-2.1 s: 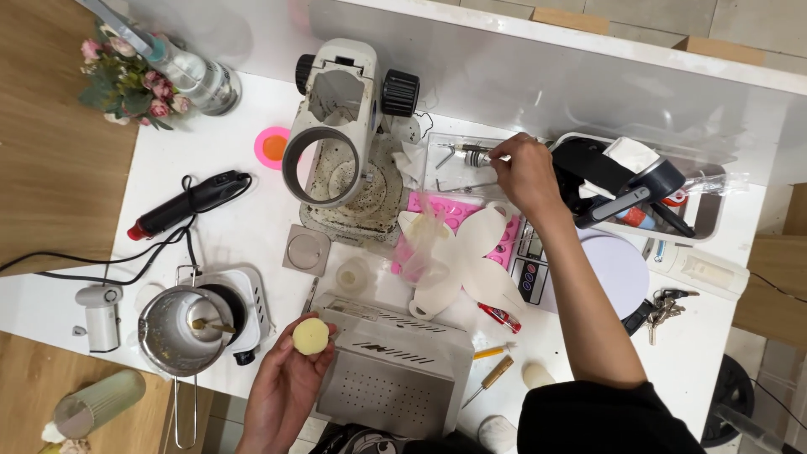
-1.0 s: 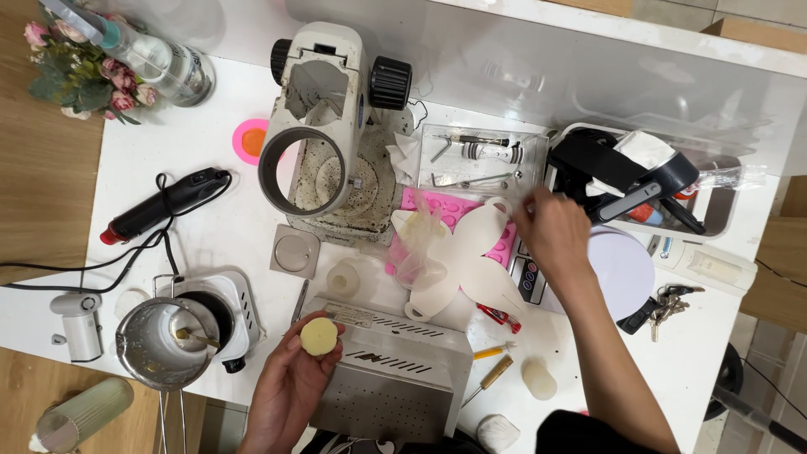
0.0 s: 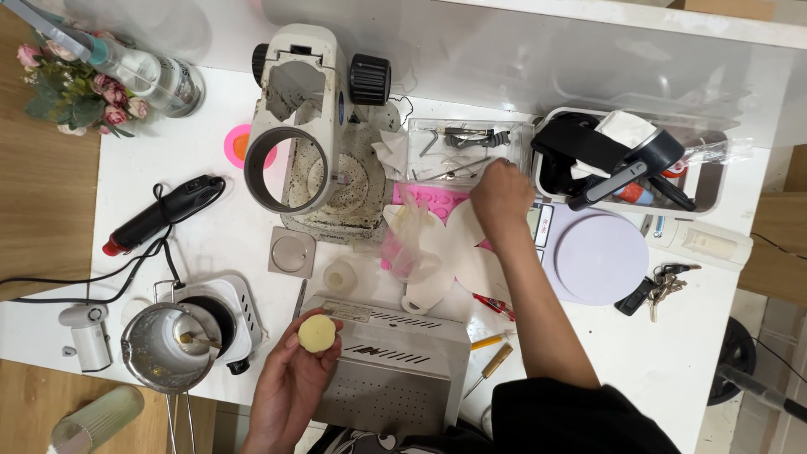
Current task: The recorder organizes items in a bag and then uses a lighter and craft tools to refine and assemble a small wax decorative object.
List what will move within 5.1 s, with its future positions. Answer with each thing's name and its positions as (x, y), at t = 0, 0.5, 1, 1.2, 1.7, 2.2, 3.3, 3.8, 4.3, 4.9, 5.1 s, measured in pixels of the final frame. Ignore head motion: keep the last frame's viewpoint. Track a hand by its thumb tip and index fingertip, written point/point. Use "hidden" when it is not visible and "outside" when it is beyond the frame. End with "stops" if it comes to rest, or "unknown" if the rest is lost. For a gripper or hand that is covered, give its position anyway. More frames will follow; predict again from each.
yellow wax flower: (317, 333) (314, 343) (304, 360) (302, 362) (298, 380) (326, 418) outside outside outside outside outside
thin metal pin: hidden hidden hidden hidden hidden (394, 368) outside hidden hidden hidden hidden
left hand: (294, 333)/(322, 310) (287, 346)/(316, 322) (276, 362)/(306, 333) (275, 367)/(304, 336) (270, 387)/(300, 351) (294, 433)/(323, 389) outside outside outside outside outside
right hand: (490, 185)/(494, 175) (496, 172)/(496, 169) (497, 152)/(490, 148) (513, 161)/(511, 156) (506, 174)/(511, 164) (418, 374)/(407, 368) outside outside outside outside outside

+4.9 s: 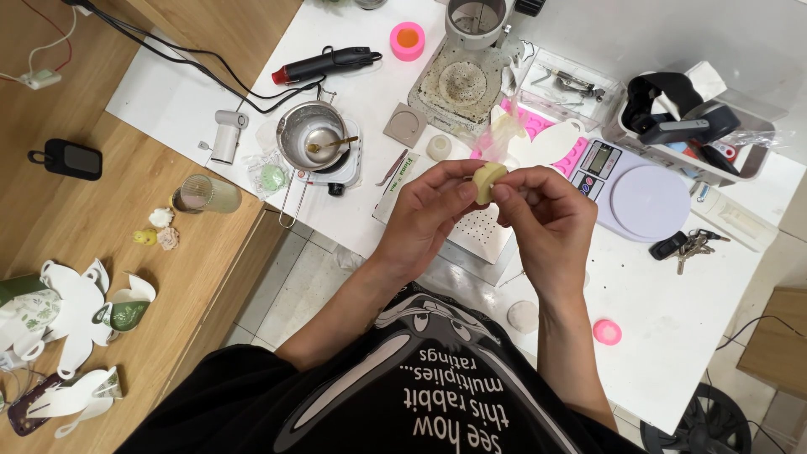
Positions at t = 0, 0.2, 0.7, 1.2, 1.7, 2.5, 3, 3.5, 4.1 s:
yellow wax flower: (488, 180) (488, 178) (426, 190) (315, 201) (192, 183) (169, 167) (195, 145) (211, 132) (206, 126)
thin metal pin: hidden hidden (437, 198) (341, 160) (278, 134) (277, 123) (276, 116) (187, 121) (187, 120)
left hand: (465, 188)/(485, 167) (467, 188)/(484, 166) (417, 207)/(421, 181) (300, 212)/(310, 190) (179, 192)/(190, 178) (154, 173)/(172, 162) (179, 153)/(200, 140) (189, 135)/(215, 124) (184, 130)/(213, 117)
right hand: (500, 191)/(500, 181) (496, 191)/(500, 181) (441, 198)/(445, 194) (317, 205)/(319, 197) (286, 131)/(285, 129) (324, 151)/(329, 151) (281, 122)/(285, 122) (197, 124)/(193, 122) (198, 128)/(188, 122)

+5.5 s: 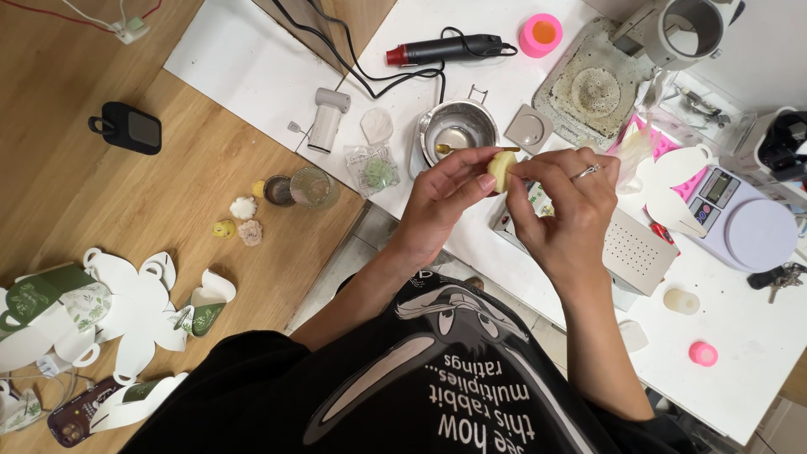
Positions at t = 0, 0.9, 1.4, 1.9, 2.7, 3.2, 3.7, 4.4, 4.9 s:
yellow wax flower: (502, 170) (514, 174) (485, 171) (442, 167) (458, 174) (455, 169) (467, 168) (417, 163) (414, 154)
thin metal pin: hidden hidden (541, 174) (520, 172) (486, 168) (473, 162) (483, 159) hidden hidden
left hand: (487, 181)/(500, 152) (504, 193)/(513, 155) (471, 180)/(481, 153) (422, 173)/(440, 158) (464, 193)/(460, 147) (457, 189)/(460, 139) (466, 188)/(473, 139) (415, 170)/(414, 153) (396, 152)/(413, 145)
right hand: (511, 179)/(520, 174) (525, 186)/(531, 182) (543, 180)/(546, 172) (513, 154)/(539, 142) (481, 173)/(479, 157) (467, 171)/(469, 156) (482, 165)/(487, 158) (481, 155)/(480, 152) (477, 157)/(481, 159)

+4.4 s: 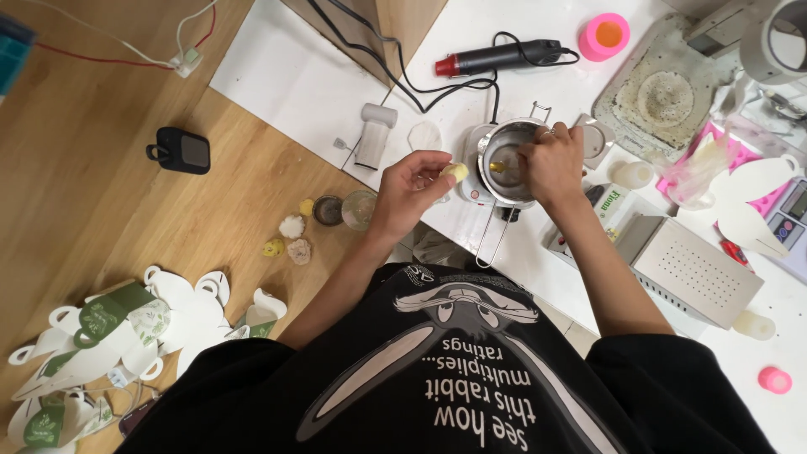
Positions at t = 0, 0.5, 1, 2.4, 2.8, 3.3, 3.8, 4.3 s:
yellow wax flower: (454, 172) (451, 162) (463, 163) (513, 184) (514, 185) (515, 187) stops
thin metal pin: hidden hidden hidden (529, 171) (531, 172) (534, 176) (535, 184) (534, 189)
left hand: (453, 179)/(451, 160) (433, 160)/(451, 152) (444, 160)/(465, 153) (517, 206)/(520, 156) (518, 207)/(522, 156) (519, 208)/(523, 161) (519, 212)/(528, 182) (519, 213)/(526, 169)
right hand: (523, 158)/(522, 155) (519, 160)/(523, 162) (523, 159)/(525, 160) (540, 175)/(547, 169) (545, 179)/(549, 174) (545, 188)/(548, 183) (542, 190)/(548, 184) (541, 195)/(544, 188)

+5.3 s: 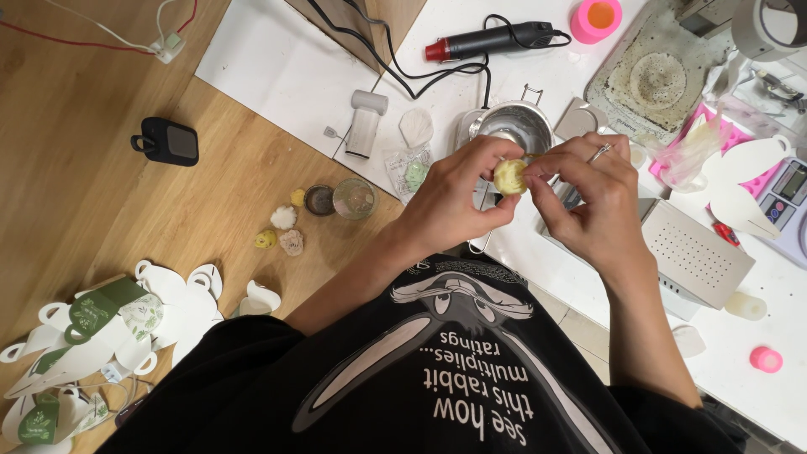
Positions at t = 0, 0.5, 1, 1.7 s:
thin metal pin: (525, 175) (522, 173) (531, 173) (539, 167)

